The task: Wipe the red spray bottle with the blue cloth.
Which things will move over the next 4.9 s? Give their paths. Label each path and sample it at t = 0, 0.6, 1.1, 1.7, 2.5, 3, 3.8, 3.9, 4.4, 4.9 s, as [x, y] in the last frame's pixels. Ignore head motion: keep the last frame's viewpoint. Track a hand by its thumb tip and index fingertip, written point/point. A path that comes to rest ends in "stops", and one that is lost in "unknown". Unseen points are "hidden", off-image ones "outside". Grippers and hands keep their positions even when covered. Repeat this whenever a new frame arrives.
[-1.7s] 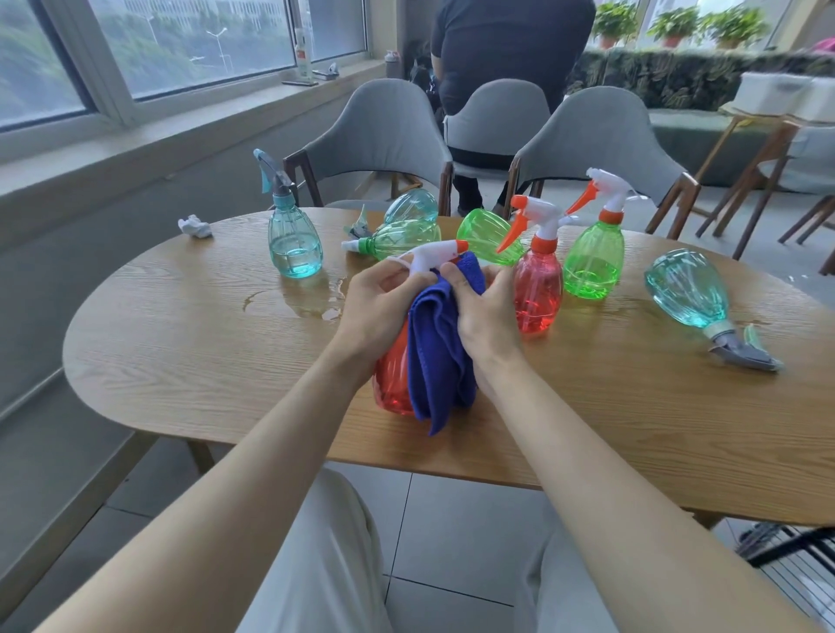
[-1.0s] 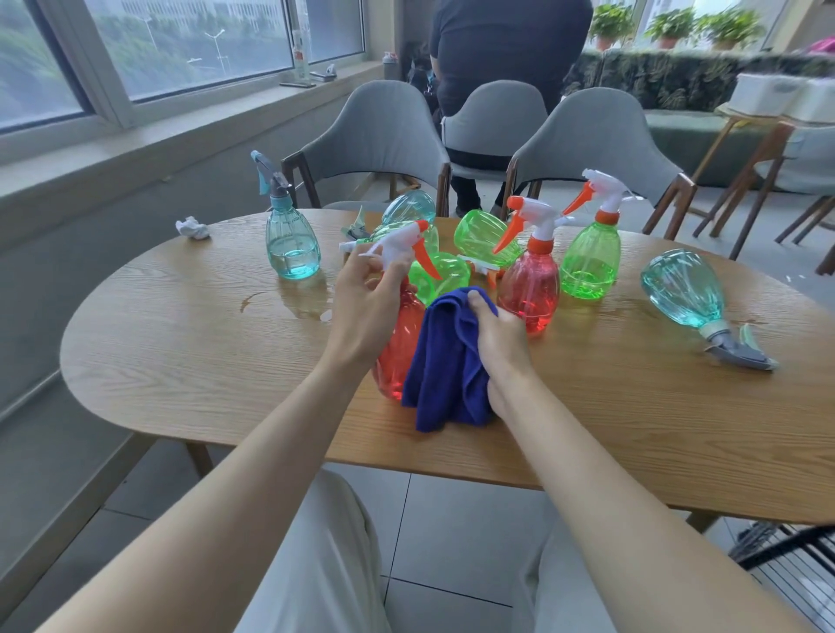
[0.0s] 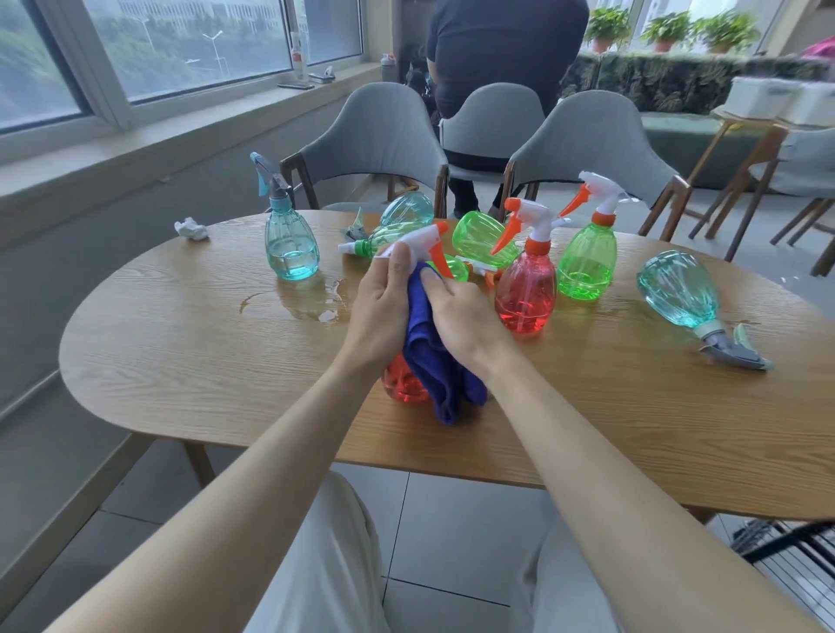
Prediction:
red spray bottle: [408, 350] [405, 351] [419, 347] [415, 348] [421, 354] [423, 353] [428, 363] [428, 364] [428, 363] [410, 354]
blue cloth: [434, 350] [442, 358] [449, 315] [445, 319] [465, 340] [462, 337] [475, 320] [477, 322] [477, 326] [450, 354]
left hand: [400, 238]/[425, 255] [410, 250]/[431, 263] [420, 244]/[431, 280] [409, 242]/[429, 266] [405, 254]/[418, 274] [407, 249]/[414, 268] [431, 257]/[434, 285] [433, 257]/[437, 285] [422, 257]/[428, 276] [375, 255]/[391, 282]
right hand: [424, 268]/[416, 312] [437, 271]/[427, 318] [460, 245]/[439, 261] [431, 259]/[432, 279] [470, 260]/[440, 293] [470, 258]/[438, 289] [479, 236]/[474, 263] [485, 235]/[485, 266] [486, 251]/[485, 291] [437, 277]/[450, 315]

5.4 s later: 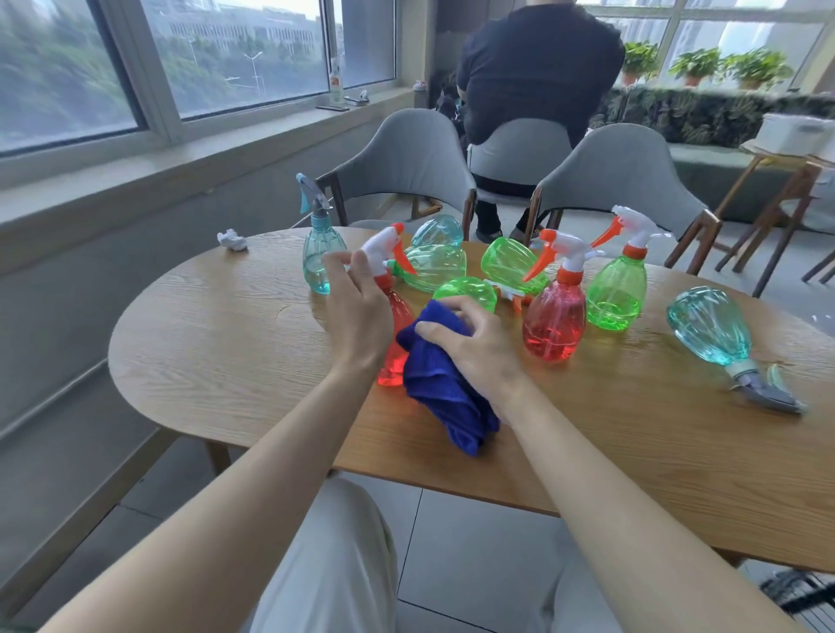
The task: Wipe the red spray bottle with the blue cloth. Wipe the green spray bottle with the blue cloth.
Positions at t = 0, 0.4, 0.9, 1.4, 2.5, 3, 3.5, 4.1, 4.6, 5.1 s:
red spray bottle: [393, 324] [391, 328] [403, 329] [405, 329] [344, 271] [350, 273] [340, 272] stops
blue cloth: [444, 378] [446, 386] [435, 354] [427, 375] [416, 375] [415, 374] [415, 373] [500, 382] stops
green spray bottle with orange trigger: [468, 294] [468, 294] [468, 294] [468, 294] [468, 294] [468, 294] [468, 294] [477, 296] [466, 325] [461, 335]
left hand: [356, 248]/[366, 261] [403, 287]/[391, 282] [396, 301]/[412, 284] [399, 303]/[412, 302] [371, 284]/[332, 252] [375, 301]/[323, 266] [394, 285]/[367, 282] [489, 317]/[451, 287] [475, 341]/[432, 319] [478, 362]/[433, 313]
right hand: [418, 323]/[426, 313] [422, 332]/[424, 334] [448, 292]/[436, 290] [428, 328]/[417, 344] [406, 324]/[411, 329] [404, 323]/[410, 333] [405, 321]/[410, 332] [519, 327]/[513, 334] [520, 337]/[526, 322] [531, 332]/[525, 312]

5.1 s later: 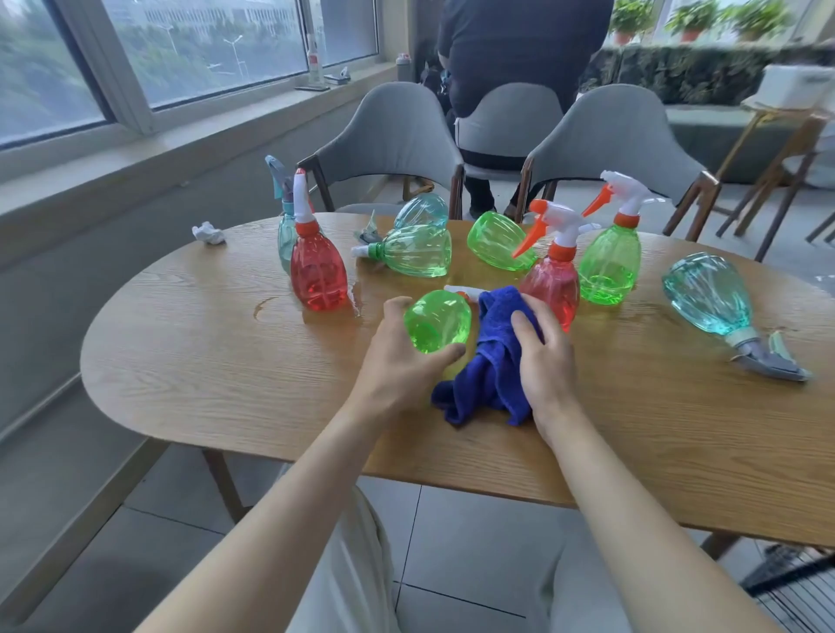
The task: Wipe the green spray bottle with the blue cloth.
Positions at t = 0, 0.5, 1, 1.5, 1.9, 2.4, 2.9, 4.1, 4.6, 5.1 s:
blue cloth: [492, 362] [477, 357] [472, 352] [469, 352] [466, 353] [469, 354] [475, 356] [490, 372] [473, 361] [469, 364]
green spray bottle with orange trigger: [441, 320] [445, 337] [443, 336] [445, 345] [440, 340] [441, 338] [446, 328] [456, 323] [438, 316] [433, 337]
left hand: [463, 347]/[415, 297] [476, 372]/[416, 285] [473, 367]/[412, 283] [466, 366]/[409, 287] [466, 365]/[406, 288] [469, 370]/[411, 292] [467, 367]/[415, 288] [485, 346]/[434, 292] [453, 308]/[421, 314] [453, 332]/[449, 286]
right hand: [517, 311]/[510, 291] [444, 310]/[443, 291] [441, 306]/[436, 293] [435, 317]/[427, 306] [441, 314]/[438, 294] [452, 312]/[454, 286] [464, 301]/[464, 285] [498, 312]/[489, 303] [494, 288]/[488, 291] [459, 296]/[447, 274]

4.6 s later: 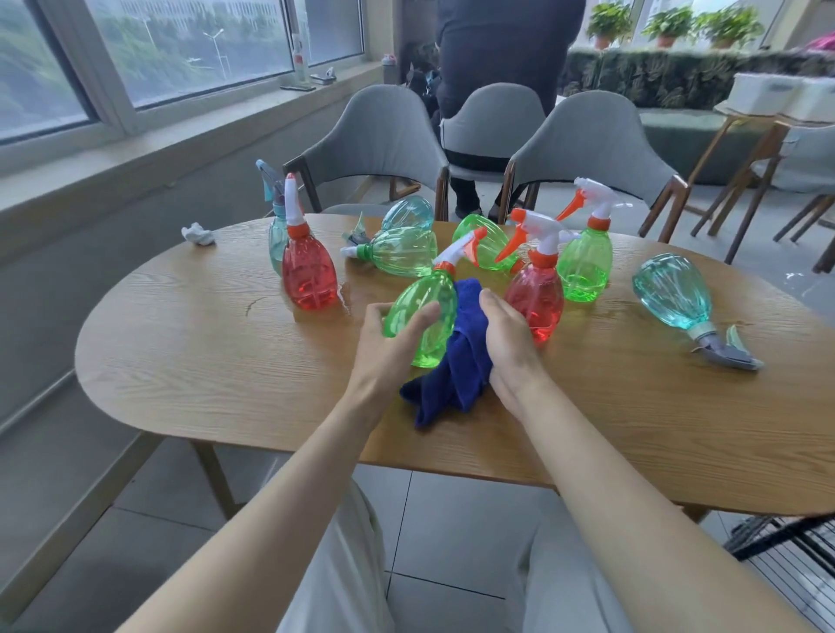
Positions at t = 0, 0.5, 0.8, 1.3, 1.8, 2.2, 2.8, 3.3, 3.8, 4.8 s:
blue cloth: [457, 355] [453, 358] [450, 366] [453, 371] [450, 372] [453, 344] [447, 359] [453, 357] stops
green spray bottle with orange trigger: [424, 313] [419, 333] [421, 335] [424, 339] [427, 338] [422, 341] [421, 343] [427, 339] stops
left hand: [437, 305]/[408, 312] [438, 328]/[434, 285] [441, 318]/[442, 264] [440, 299]/[445, 273] [437, 297]/[433, 299] [427, 273]/[434, 278] [435, 272]/[433, 286] [438, 268]/[449, 266] [447, 266]/[458, 264] [442, 267]/[454, 272]
right hand: [476, 287]/[470, 289] [443, 295]/[432, 274] [446, 285]/[426, 281] [440, 279]/[438, 302] [447, 294]/[432, 289] [466, 276]/[447, 266] [441, 295]/[436, 298] [446, 290]/[440, 280] [461, 284]/[442, 283] [458, 275]/[435, 284]

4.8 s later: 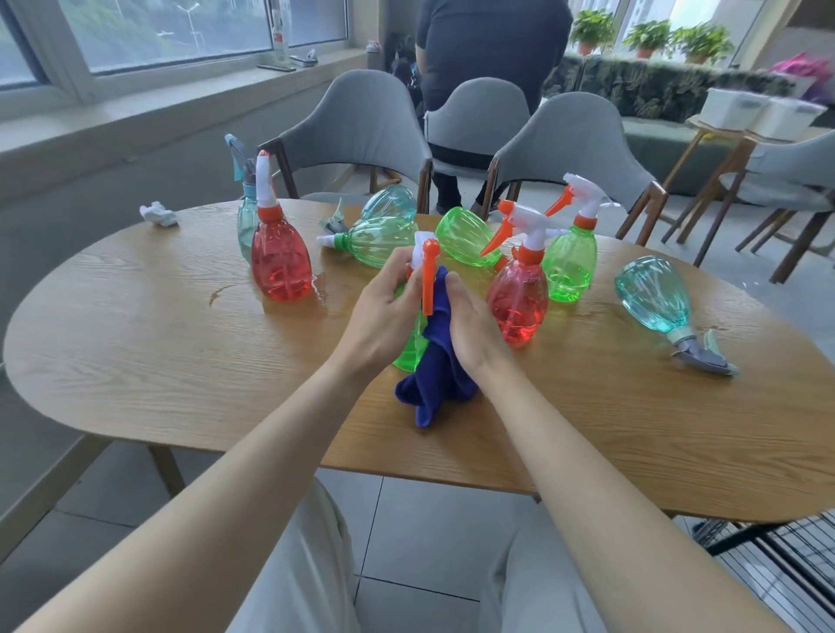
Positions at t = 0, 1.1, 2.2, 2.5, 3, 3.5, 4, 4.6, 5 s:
blue cloth: [438, 355] [455, 318] [417, 301] [437, 313] [435, 314] [431, 318] [403, 324] [410, 316] [415, 314]
green spray bottle with orange trigger: [414, 333] [413, 317] [404, 336] [406, 332] [398, 337] [395, 339] [392, 317] stops
left hand: [428, 258]/[440, 264] [410, 261]/[425, 237] [417, 244]/[429, 266] [403, 235]/[428, 251] [413, 239]/[435, 239] [417, 248]/[429, 269] [360, 202]/[398, 240] [370, 201]/[389, 247] [367, 207]/[394, 236]
right hand: [444, 268]/[419, 276] [480, 257]/[460, 255] [423, 236]/[407, 229] [454, 225]/[418, 223] [433, 228]/[406, 230] [426, 220]/[401, 239] [416, 238]/[413, 227] [402, 237]/[408, 224] [385, 238]/[398, 225]

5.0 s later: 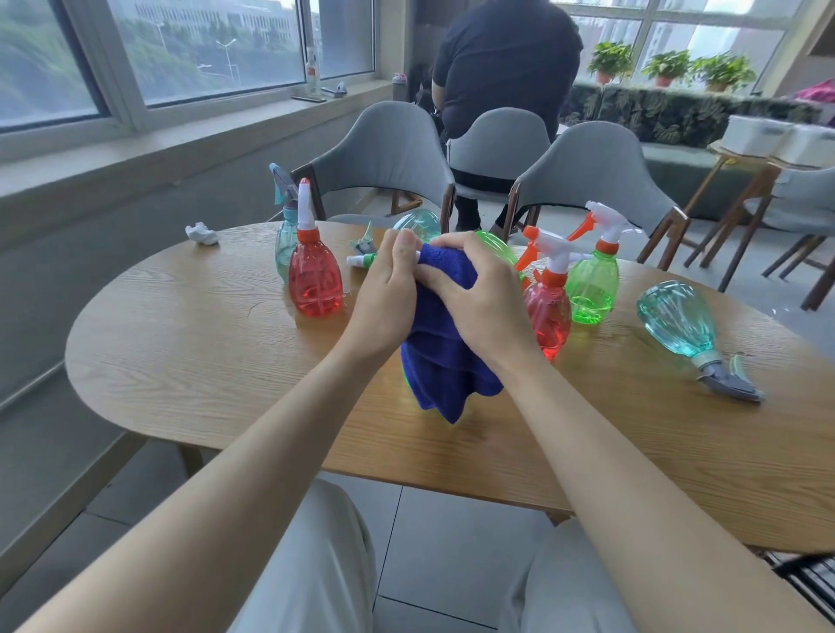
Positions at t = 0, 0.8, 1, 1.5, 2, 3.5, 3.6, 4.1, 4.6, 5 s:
blue cloth: [444, 333] [449, 338] [449, 342] [447, 341] [441, 336] [455, 336] [462, 339] [460, 337] [464, 359] [472, 322]
green spray bottle with orange trigger: [419, 339] [428, 337] [428, 341] [429, 341] [422, 337] [437, 340] [441, 342] [451, 351] [449, 324] [429, 353]
left hand: [402, 233]/[425, 260] [415, 236]/[420, 257] [417, 243]/[424, 261] [410, 233]/[413, 235] [414, 244]/[412, 239] [416, 247]/[435, 252] [423, 248]/[440, 255] [424, 243]/[441, 249] [436, 234]/[451, 260] [450, 251]/[478, 260]
right hand: [419, 261]/[430, 249] [435, 270]/[439, 256] [438, 266]/[438, 261] [440, 265]/[440, 261] [414, 256]/[423, 250] [427, 269]/[438, 252] [434, 281]/[448, 264] [485, 263]/[472, 273] [469, 309]/[465, 283] [498, 247]/[477, 251]

